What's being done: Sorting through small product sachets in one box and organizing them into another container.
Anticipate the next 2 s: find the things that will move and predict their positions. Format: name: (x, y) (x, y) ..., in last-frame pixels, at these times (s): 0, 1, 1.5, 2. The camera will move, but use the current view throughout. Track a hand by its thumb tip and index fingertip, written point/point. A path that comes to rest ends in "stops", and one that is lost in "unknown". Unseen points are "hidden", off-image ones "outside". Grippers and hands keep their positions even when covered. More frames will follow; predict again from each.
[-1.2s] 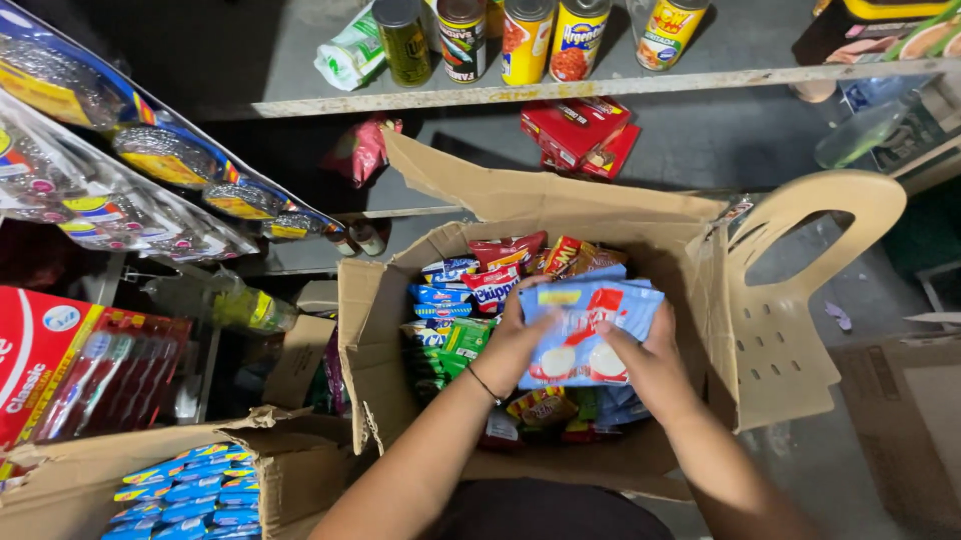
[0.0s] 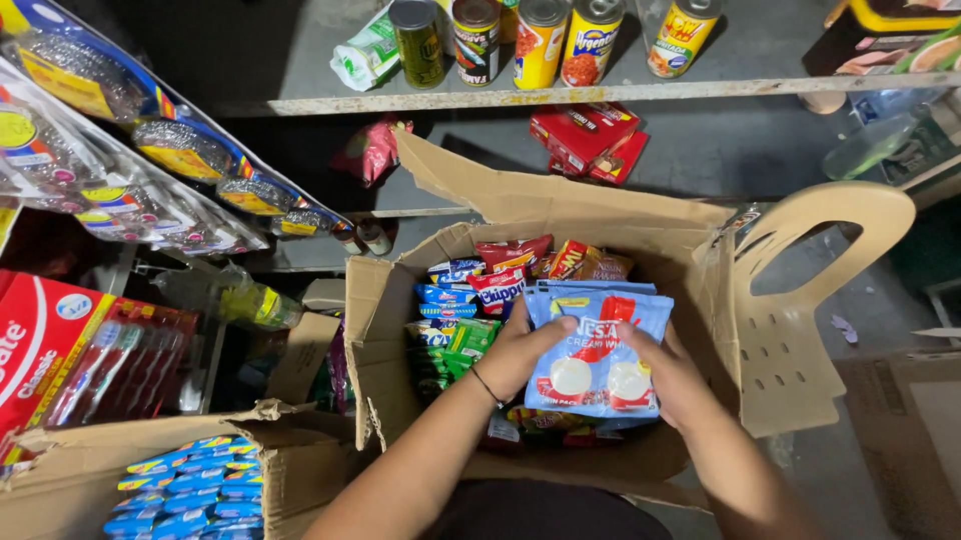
bunch of light blue Nescafe sachets: (596, 349) (578, 335) (604, 310) (554, 335)
left hand: (546, 305)/(558, 295) (509, 292)/(551, 300) (511, 305)/(557, 307) (456, 286)/(525, 291)
right hand: (624, 327)/(625, 300) (613, 326)/(627, 289) (635, 303)/(649, 266) (584, 326)/(606, 280)

